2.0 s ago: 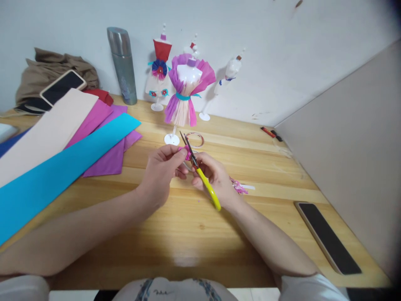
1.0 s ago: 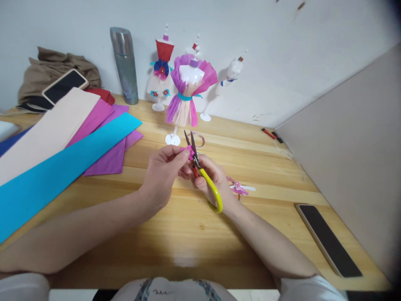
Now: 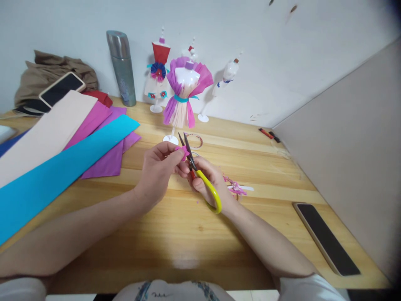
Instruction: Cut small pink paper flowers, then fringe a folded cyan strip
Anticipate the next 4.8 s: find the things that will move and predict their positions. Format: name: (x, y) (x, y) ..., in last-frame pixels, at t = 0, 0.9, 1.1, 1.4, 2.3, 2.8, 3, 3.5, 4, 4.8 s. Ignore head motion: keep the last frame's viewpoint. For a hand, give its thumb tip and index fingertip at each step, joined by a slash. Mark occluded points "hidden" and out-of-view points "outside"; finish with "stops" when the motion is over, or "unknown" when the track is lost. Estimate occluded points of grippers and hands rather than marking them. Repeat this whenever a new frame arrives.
scissors with yellow and red handles: (197, 172) (199, 172) (200, 171) (200, 171) (201, 169) (201, 171) (201, 171) (198, 173) (197, 171) (175, 200)
small pink paper flower: (185, 152) (183, 152) (183, 152) (182, 151) (178, 147) (183, 153) (183, 154) (182, 156) (182, 156) (191, 162)
left hand: (190, 151)/(183, 158) (190, 149)/(181, 156) (188, 150)/(181, 155) (188, 151)/(181, 153) (183, 149)/(178, 150) (188, 153)/(180, 157) (187, 155)/(180, 158) (181, 158)/(180, 159) (181, 159)/(181, 160) (195, 165)/(191, 169)

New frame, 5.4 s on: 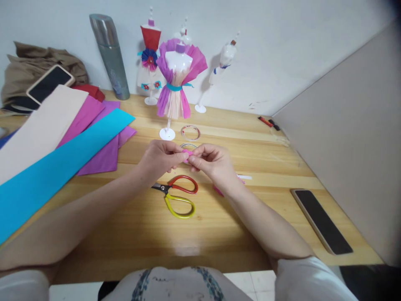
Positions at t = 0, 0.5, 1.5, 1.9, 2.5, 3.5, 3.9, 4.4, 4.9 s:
left hand: (191, 156)/(188, 161) (192, 147)/(187, 159) (186, 159)/(186, 166) (193, 144)/(185, 160) (192, 152)/(188, 159) (195, 157)/(192, 161) (191, 155)/(188, 162) (190, 154)/(192, 157) (185, 154)/(191, 155)
right hand: (181, 158)/(190, 159) (187, 153)/(195, 158) (192, 151)/(193, 156) (193, 153)/(198, 159) (191, 150)/(195, 158) (191, 149)/(195, 156) (191, 152)/(191, 154) (195, 146)/(200, 153) (195, 147)/(199, 154)

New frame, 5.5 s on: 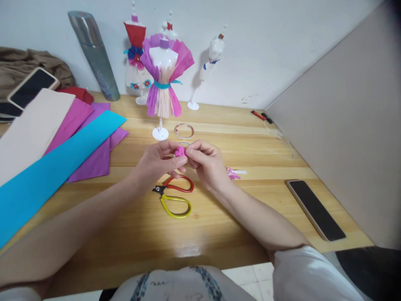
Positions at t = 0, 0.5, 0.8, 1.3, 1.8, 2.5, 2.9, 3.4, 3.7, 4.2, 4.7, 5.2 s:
left hand: (192, 163)/(184, 151) (183, 160)/(178, 160) (184, 162)/(178, 160) (190, 159)/(185, 160) (188, 157)/(185, 156) (187, 155)/(186, 156) (183, 154)/(181, 157) (181, 157)/(177, 164) (184, 157)/(179, 163) (187, 157)/(178, 164) stops
right hand: (184, 149)/(188, 155) (184, 151)/(185, 152) (178, 160)/(184, 163) (184, 149)/(189, 155) (180, 151)/(185, 157) (180, 151)/(184, 159) (179, 153)/(182, 159) (182, 156)/(179, 147) (179, 154)/(179, 151) (185, 158)/(183, 146) (183, 160)/(183, 152) (196, 145)/(186, 147)

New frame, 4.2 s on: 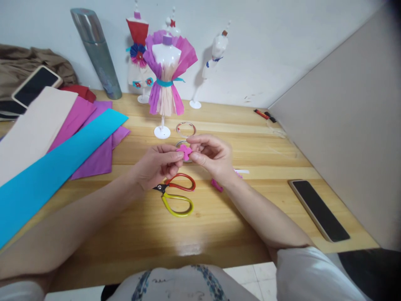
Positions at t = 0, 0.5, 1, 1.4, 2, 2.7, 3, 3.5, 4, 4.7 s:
scissors with yellow and red handles: (169, 191) (169, 191) (169, 191) (169, 191) (169, 191) (169, 191) (169, 191) (169, 194) (175, 186) (191, 166)
small pink paper flower: (185, 152) (187, 153) (185, 151) (184, 152) (186, 148) (179, 150) (177, 149) (171, 144) (178, 150) (172, 148)
left hand: (189, 155)/(180, 163) (191, 157)/(180, 163) (190, 157)/(181, 163) (188, 158)/(182, 161) (192, 161)/(188, 158) (188, 155)/(184, 154) (183, 151)/(180, 152) (180, 147)/(174, 151) (183, 156)/(180, 160) (179, 150)/(173, 154)
right hand: (188, 156)/(186, 144) (185, 158)/(185, 150) (199, 143)/(188, 146) (182, 153)/(185, 155) (185, 147)/(190, 152) (180, 150)/(185, 157) (180, 148)/(183, 155) (178, 195)/(160, 183) unknown

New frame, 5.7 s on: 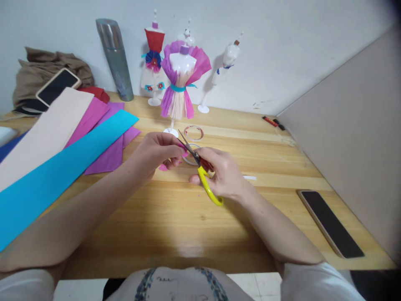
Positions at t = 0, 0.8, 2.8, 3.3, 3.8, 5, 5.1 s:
scissors with yellow and red handles: (200, 167) (220, 157) (199, 166) (199, 166) (200, 167) (210, 157) (211, 158)
small pink paper flower: (184, 150) (192, 164) (182, 152) (183, 153) (181, 152) (185, 149) (187, 147)
left hand: (187, 153)/(185, 154) (193, 167)/(191, 170) (184, 151)/(181, 154) (185, 151)/(182, 155) (186, 151)/(182, 155) (191, 148)/(187, 148) (194, 147)/(188, 148)
right hand: (184, 179)/(199, 169) (191, 158)/(202, 155) (189, 174)/(180, 171) (189, 172)/(183, 173) (189, 172)/(190, 177) (196, 159)/(191, 158) (195, 158)/(192, 157)

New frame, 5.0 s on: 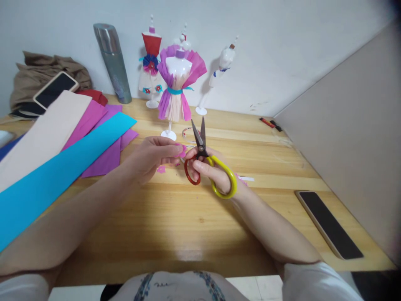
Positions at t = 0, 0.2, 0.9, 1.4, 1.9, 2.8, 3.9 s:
scissors with yellow and red handles: (206, 160) (207, 161) (194, 166) (191, 168) (174, 184) (171, 195) (171, 195)
small pink paper flower: (182, 151) (184, 150) (176, 142) (176, 145) (146, 110) (178, 149) (172, 166)
left hand: (188, 150)/(184, 151) (191, 149)/(185, 151) (183, 140)/(178, 145) (182, 139)/(179, 148) (151, 99)/(147, 111) (185, 145)/(181, 151) (169, 123)/(170, 135)
right hand: (193, 161)/(188, 160) (191, 161)/(190, 160) (182, 166)/(182, 167) (183, 166)/(180, 171) (176, 196)/(170, 171) (187, 160)/(185, 162) (171, 162)/(176, 164)

